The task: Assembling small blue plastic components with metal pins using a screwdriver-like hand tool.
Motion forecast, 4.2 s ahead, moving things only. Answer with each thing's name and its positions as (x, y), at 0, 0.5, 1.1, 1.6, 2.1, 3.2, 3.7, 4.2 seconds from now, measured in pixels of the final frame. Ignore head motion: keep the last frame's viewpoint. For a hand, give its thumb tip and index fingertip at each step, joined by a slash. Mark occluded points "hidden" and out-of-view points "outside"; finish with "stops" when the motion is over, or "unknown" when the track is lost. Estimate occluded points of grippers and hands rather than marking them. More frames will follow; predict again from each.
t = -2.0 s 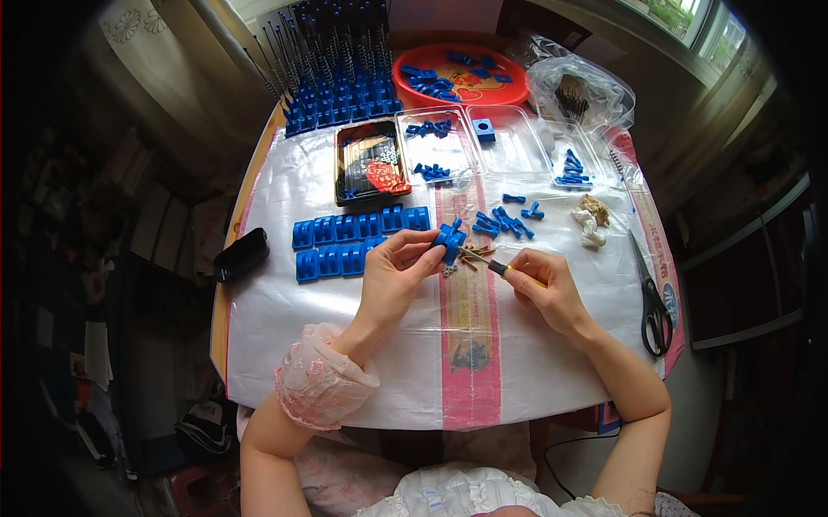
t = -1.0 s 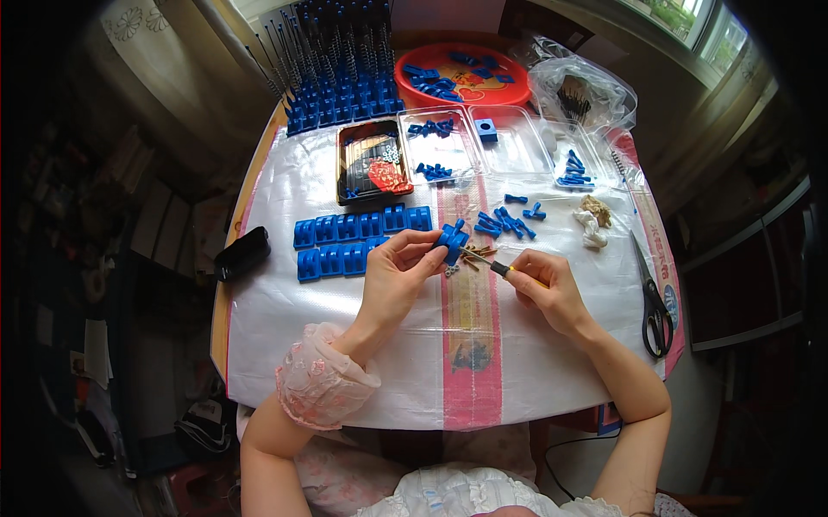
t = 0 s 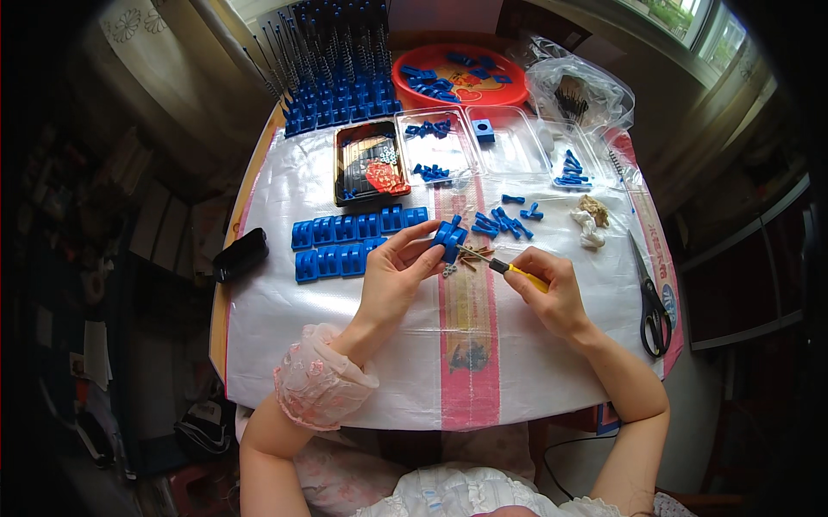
yellow-handled screwdriver: (507, 269) (517, 260) (512, 265) (515, 272) (515, 271) (516, 278) (517, 298) (510, 313)
blue plastic bracket with lever: (449, 240) (448, 242) (452, 246) (452, 252) (452, 251) (482, 285) (482, 291) (478, 295)
left hand: (442, 248)/(441, 223) (442, 249)/(439, 224) (441, 250)/(445, 232) (446, 256)/(449, 235) (446, 257)/(448, 234) (479, 306)/(489, 270) (477, 305)/(491, 276) (483, 307)/(489, 281)
right hand: (507, 275)/(513, 277) (514, 270)/(523, 261) (518, 272)/(525, 261) (516, 280)/(524, 270) (514, 281)/(524, 270) (504, 283)/(512, 261) (499, 299)/(504, 282) (495, 310)/(498, 290)

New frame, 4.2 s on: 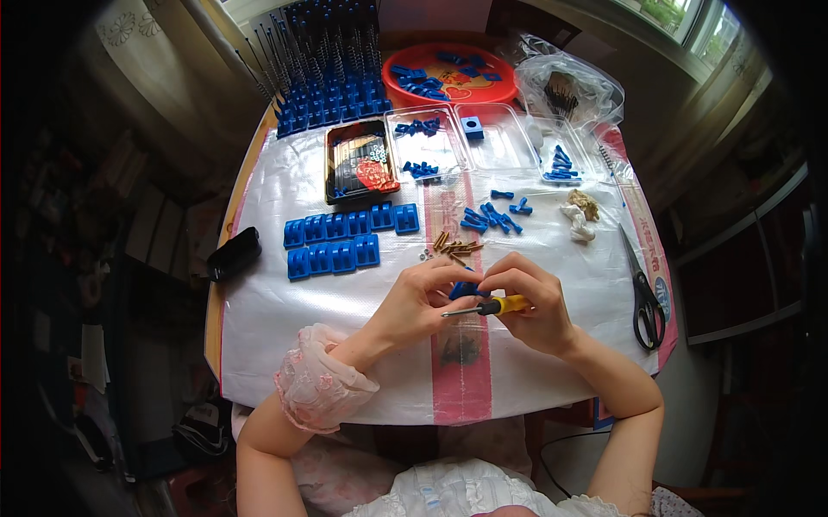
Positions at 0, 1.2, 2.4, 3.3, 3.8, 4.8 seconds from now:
yellow-handled screwdriver: (499, 306) (495, 265) (502, 267) (501, 268) (496, 267) (531, 234)
blue plastic bracket with lever: (467, 290) (435, 245) (441, 258) (439, 258) (438, 253) hidden
left hand: (472, 301)/(479, 276) (428, 241)/(439, 228) (439, 255)/(449, 243) (441, 256)/(450, 244) (439, 249)/(446, 235) unknown
right hand: (484, 303)/(487, 284) (496, 272)/(502, 259) (502, 276)/(506, 264) (500, 275)/(502, 266) (496, 268)/(495, 270) (515, 247)/(511, 246)

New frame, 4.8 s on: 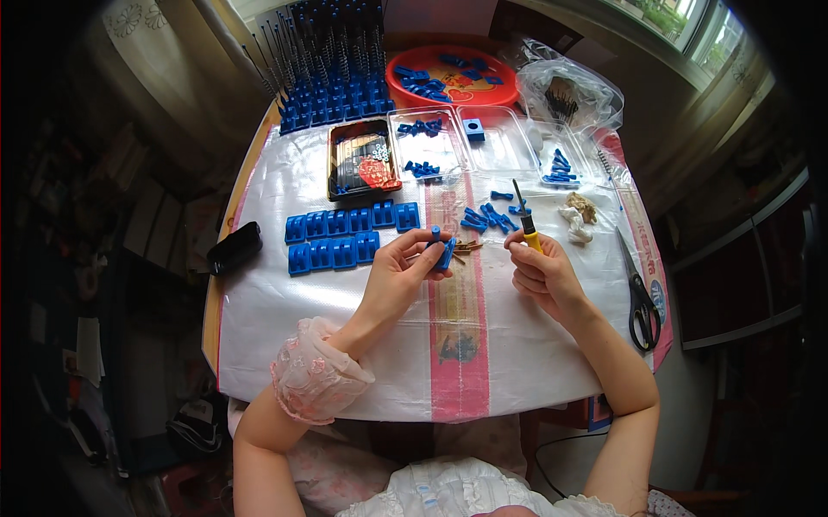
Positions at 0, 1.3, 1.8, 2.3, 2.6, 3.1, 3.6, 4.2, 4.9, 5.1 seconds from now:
yellow-handled screwdriver: (530, 234) (524, 236) (516, 243) (518, 246) (517, 249) (513, 257) (505, 268) (512, 259) (502, 266) (501, 268)
blue plastic bracket with lever: hidden (455, 260) (452, 258) (449, 258) (446, 258) (446, 261) (448, 270) (433, 248) (436, 254) (436, 255)
right hand: (514, 246)/(510, 246) (515, 245)/(505, 242) (510, 248)/(498, 253) (511, 253)/(501, 256) (509, 258)/(499, 260) (503, 266)/(494, 265) (511, 261)/(490, 271) (506, 271)/(511, 254) (503, 278)/(505, 257) (502, 278)/(504, 260)

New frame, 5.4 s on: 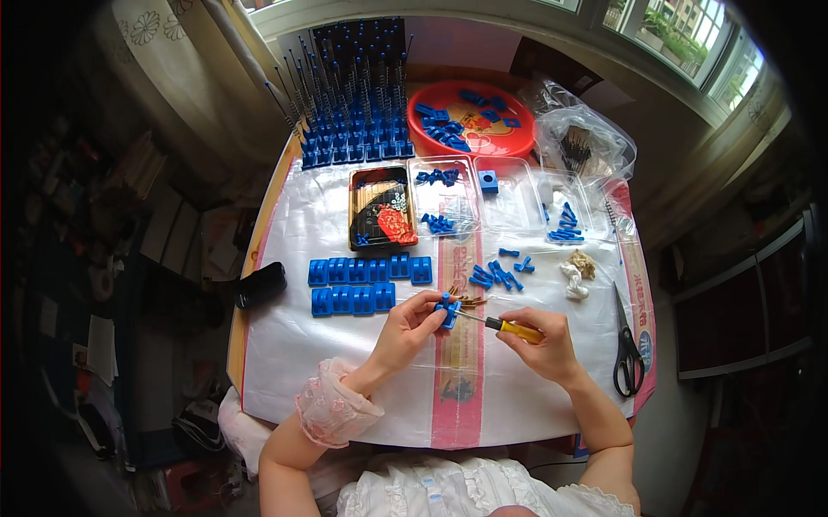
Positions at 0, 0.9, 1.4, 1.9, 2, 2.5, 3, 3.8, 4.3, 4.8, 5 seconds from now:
blue plastic bracket with lever: (448, 311) (444, 315) (447, 318) (446, 316) (446, 316) (419, 290) (452, 314) (448, 311) (449, 313) (440, 310) (386, 299)
left hand: (444, 312)/(455, 300) (449, 321)/(453, 303) (449, 324)/(455, 307) (448, 321)/(453, 304) (446, 319)/(452, 303) (402, 286)/(427, 287) (447, 315)/(455, 299) (441, 312)/(449, 299) (444, 314)/(450, 301) (444, 318)/(445, 298) (390, 306)/(389, 290)
right hand: (503, 335)/(505, 319) (499, 334)/(498, 336) (499, 336)/(502, 333) (499, 336)/(502, 326) (500, 335)/(503, 324) (511, 323)/(517, 312) (508, 326)/(513, 315) (502, 334)/(510, 323) (502, 336)/(510, 325) (500, 332)/(506, 322) (502, 328)/(510, 318)

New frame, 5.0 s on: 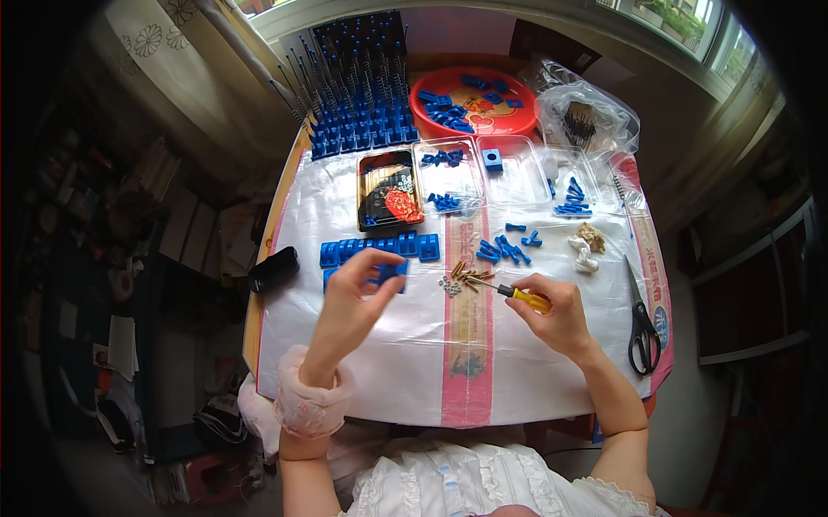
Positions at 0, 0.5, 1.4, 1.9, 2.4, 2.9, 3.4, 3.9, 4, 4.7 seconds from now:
yellow-handled screwdriver: (514, 293) (511, 295) (508, 300) (510, 299) (530, 270) (534, 275) (517, 312) stops
blue plastic bracket with lever: (392, 273) (303, 290) (332, 281) stops
blue plastic bracket: (393, 272) (393, 272) (414, 274) (424, 274) (424, 274) (428, 276) (427, 276) (431, 266) (440, 266) (454, 316)
blue plastic bracket: (373, 277) (373, 277) (393, 276) (401, 276) stops
blue plastic bracket: (353, 279) (353, 279) (373, 277) (380, 276) stops
blue plastic bracket: (329, 278) (329, 278) (352, 278) stops
left hand: (396, 280)/(395, 265) (306, 284)/(300, 281) (326, 278)/(324, 271) (335, 283)/(325, 265) (427, 275)/(422, 257) (432, 291)/(431, 265) (427, 293)/(430, 260) (435, 281)/(434, 252) (444, 284)/(443, 252) (457, 330)/(462, 303)
right hand: (510, 301)/(518, 291) (509, 303)/(516, 292) (508, 309)/(515, 298) (509, 306)/(516, 295) (529, 277)/(534, 273) (530, 282)/(539, 275) (519, 319)/(523, 308) (513, 310)/(519, 303) (514, 303)/(517, 297) (503, 301)/(496, 279)

